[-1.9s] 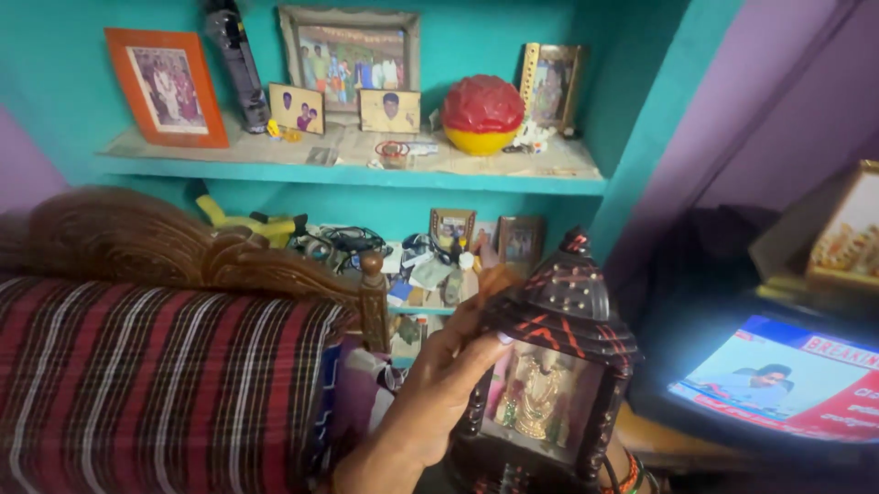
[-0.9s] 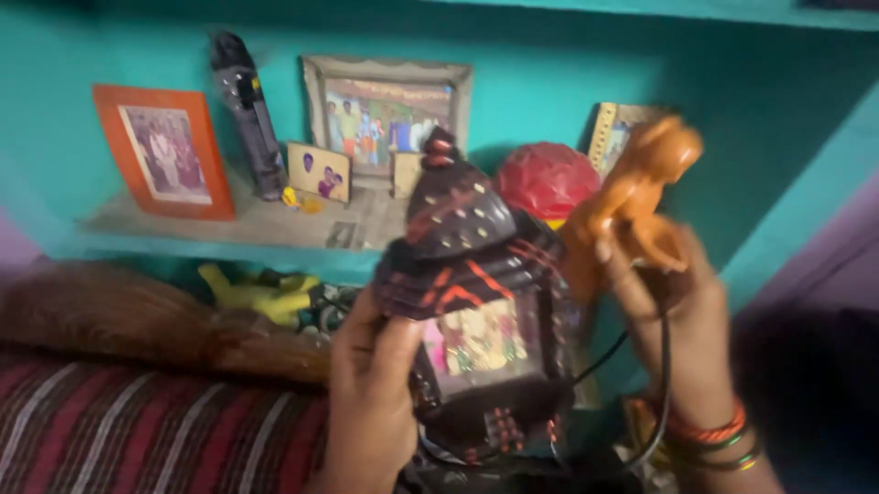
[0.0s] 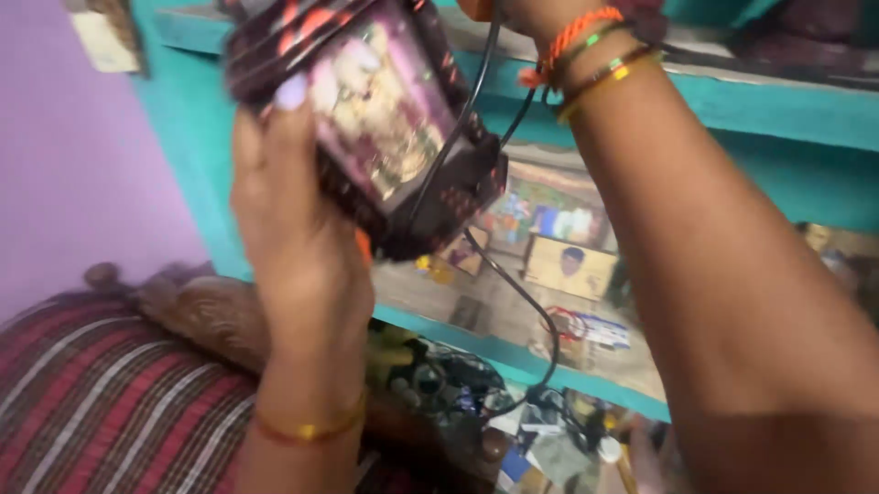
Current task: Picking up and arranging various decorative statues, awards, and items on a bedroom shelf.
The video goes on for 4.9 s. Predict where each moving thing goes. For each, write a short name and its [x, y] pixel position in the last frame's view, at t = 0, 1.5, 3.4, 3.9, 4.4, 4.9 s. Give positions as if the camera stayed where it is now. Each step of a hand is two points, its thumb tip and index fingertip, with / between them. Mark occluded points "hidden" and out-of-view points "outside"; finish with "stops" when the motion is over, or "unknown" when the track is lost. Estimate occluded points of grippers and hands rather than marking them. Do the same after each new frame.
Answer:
dark miniature shrine with deity and power cord: [371, 110] [381, 110] [533, 177] [596, 226] [605, 235] [617, 222]
orange figurine holding a bowl: [477, 8] outside stops
left hand: [301, 131]/[313, 119] [322, 98]/[330, 74] [500, 203]/[485, 178] [531, 202]/[553, 194] [542, 207]/[552, 196] [548, 189]/[564, 182]
right hand: outside/[514, 8] [495, 9]/outside unknown

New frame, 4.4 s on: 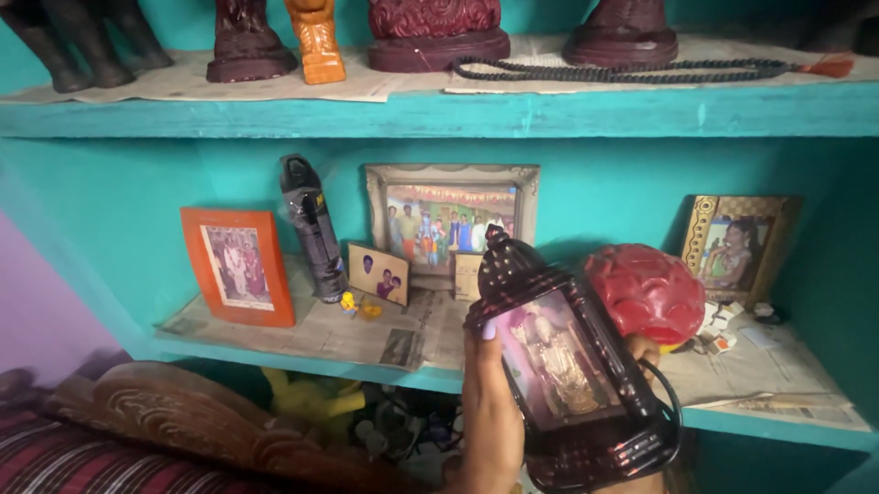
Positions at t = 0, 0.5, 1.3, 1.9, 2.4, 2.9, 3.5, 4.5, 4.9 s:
dark miniature shrine with deity and power cord: [560, 360] [573, 352] [451, 297] [481, 332] [522, 340] [599, 249] [396, 60] outside outside
dark maroon peacock statue: [247, 30] [247, 30] [247, 30] [247, 30] [247, 30] [247, 30] [247, 30] [247, 30] outside
left hand: [484, 329]/[497, 300] [490, 316]/[509, 290] [388, 303]/[388, 271] [421, 334]/[422, 307] [478, 334]/[460, 291] [508, 327]/[511, 234] [348, 214]/[344, 128] [218, 99]/[148, 42] [247, 94]/[193, 87]

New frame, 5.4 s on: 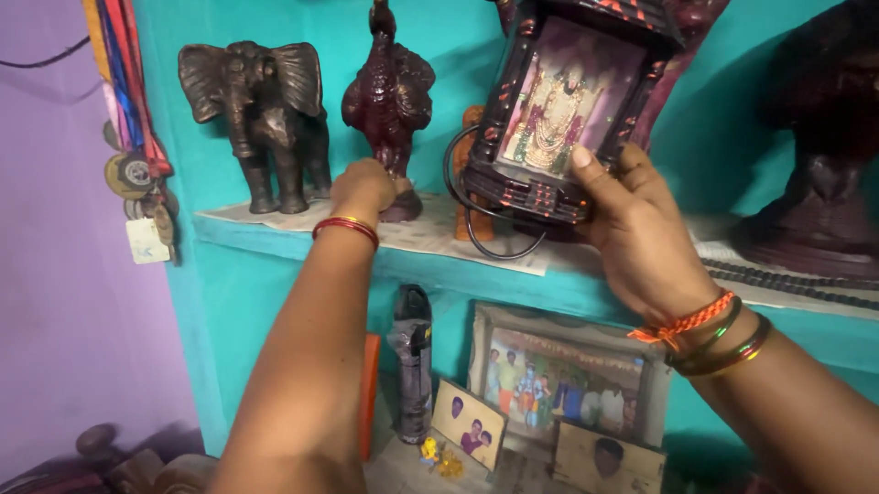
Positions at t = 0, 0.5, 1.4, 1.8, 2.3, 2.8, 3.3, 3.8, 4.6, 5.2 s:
dark miniature shrine with deity and power cord: [570, 89] [581, 87] [549, 125] [519, 139] [525, 144] [516, 152] [508, 148] [501, 157] [487, 154] [486, 142]
orange figurine holding a bowl: [470, 176] [470, 176] [419, 172] [414, 172] [427, 161] [427, 160] [427, 160] [427, 160] [410, 167] [410, 157]
dark maroon peacock statue: [387, 110] [371, 120] [364, 124] stops
left hand: [414, 185]/[380, 180] [407, 194]/[395, 185] [433, 209]/[435, 200] [409, 209]/[404, 204] [434, 174]/[424, 170] [483, 211]/[452, 182] [492, 224]/[460, 198] [471, 213]/[442, 200] [427, 204]/[382, 158] [413, 209]/[375, 152]
right hand: [584, 150]/[566, 139] [594, 144]/[577, 135] [573, 163]/[559, 146] [541, 177]/[532, 179] [543, 182]/[531, 172] [529, 193]/[545, 186] [526, 206]/[572, 194] [516, 208]/[560, 199] [508, 210]/[544, 162] [514, 192]/[558, 146]

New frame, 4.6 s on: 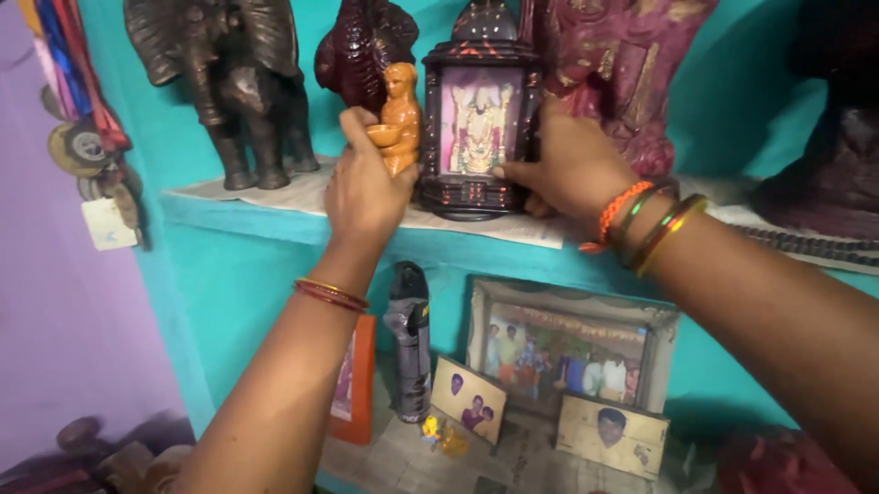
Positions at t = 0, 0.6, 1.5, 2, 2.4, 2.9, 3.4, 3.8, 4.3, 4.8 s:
dark miniature shrine with deity and power cord: [479, 110] [478, 96] [483, 113] [479, 110] [458, 103] [452, 100] [450, 98] [543, 59] stops
orange figurine holding a bowl: [397, 126] [396, 115] [397, 130] [389, 125] [365, 105] [364, 94] [364, 87] [432, 66] outside outside
left hand: [415, 167]/[365, 118] [401, 173]/[357, 111] [411, 183]/[371, 139] [405, 174]/[367, 135] [384, 159]/[337, 115] [380, 152]/[333, 105] [381, 148]/[333, 100] [447, 129]/[392, 66] [825, 142]/[767, 45] [546, 126]/[507, 68]
right hand: [503, 170]/[538, 117] [508, 150]/[553, 99] [513, 160]/[560, 106] [504, 153]/[545, 114] [476, 148]/[520, 117] [472, 144]/[504, 112] [467, 137]/[512, 112] [502, 92]/[530, 67] [822, 98]/[798, 48] outside

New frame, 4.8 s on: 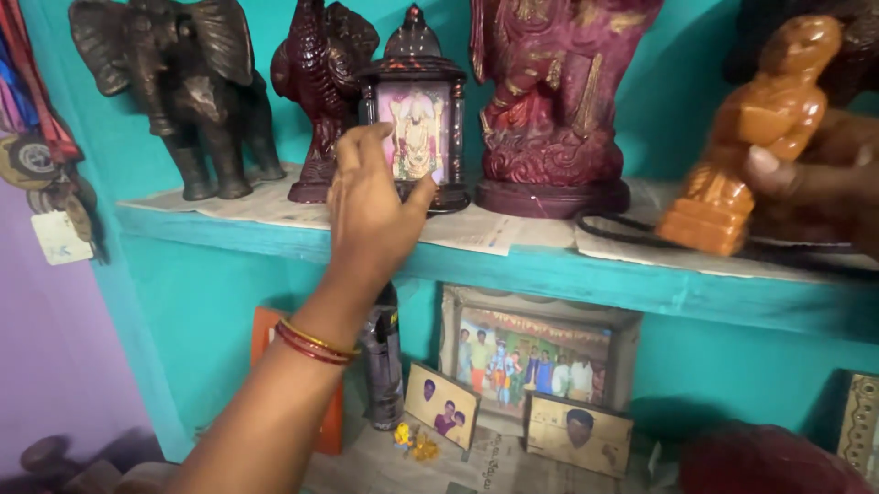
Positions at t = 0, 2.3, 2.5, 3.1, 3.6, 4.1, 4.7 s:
dark miniature shrine with deity and power cord: [413, 121] [393, 121] [397, 118] [375, 113] [360, 108] [365, 104] [402, 110]
orange figurine holding a bowl: [755, 134] [625, 111] stops
dark maroon peacock statue: [776, 34] [776, 34] [776, 34] [720, 39] [697, 48] [739, 41] [809, 57]
left hand: [429, 180]/[384, 123] [393, 204]/[388, 183] [397, 205]/[390, 182] [373, 197]/[369, 174] [363, 194]/[358, 170] [366, 192]/[362, 167] [400, 192]/[392, 166]

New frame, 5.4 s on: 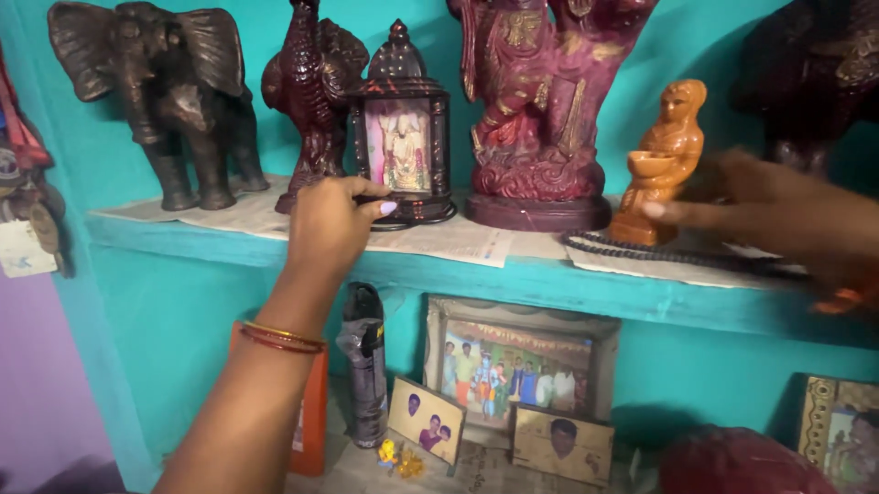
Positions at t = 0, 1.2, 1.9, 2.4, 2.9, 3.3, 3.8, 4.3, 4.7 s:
dark miniature shrine with deity and power cord: [400, 134] [400, 145] [405, 137] [410, 145] [422, 144] [417, 143] [418, 144] [388, 132] [388, 132]
orange figurine holding a bowl: [662, 165] [676, 177] [693, 176] [688, 181] [712, 185] [721, 186] [722, 187] [675, 171] [675, 171]
left hand: [387, 205]/[381, 187] [391, 218]/[379, 189] [399, 216]/[386, 200] [412, 217]/[386, 194] [446, 212]/[379, 165] [444, 212]/[376, 168] [441, 213]/[376, 162] [393, 182]/[341, 155] [361, 165]/[333, 150]
right hand: [655, 206]/[692, 188] [654, 221]/[684, 201] [671, 232]/[704, 202] [670, 234]/[702, 202] [696, 237]/[719, 209] [698, 238]/[732, 211] [697, 237]/[723, 213] [677, 213]/[711, 207] [697, 148]/[765, 131]

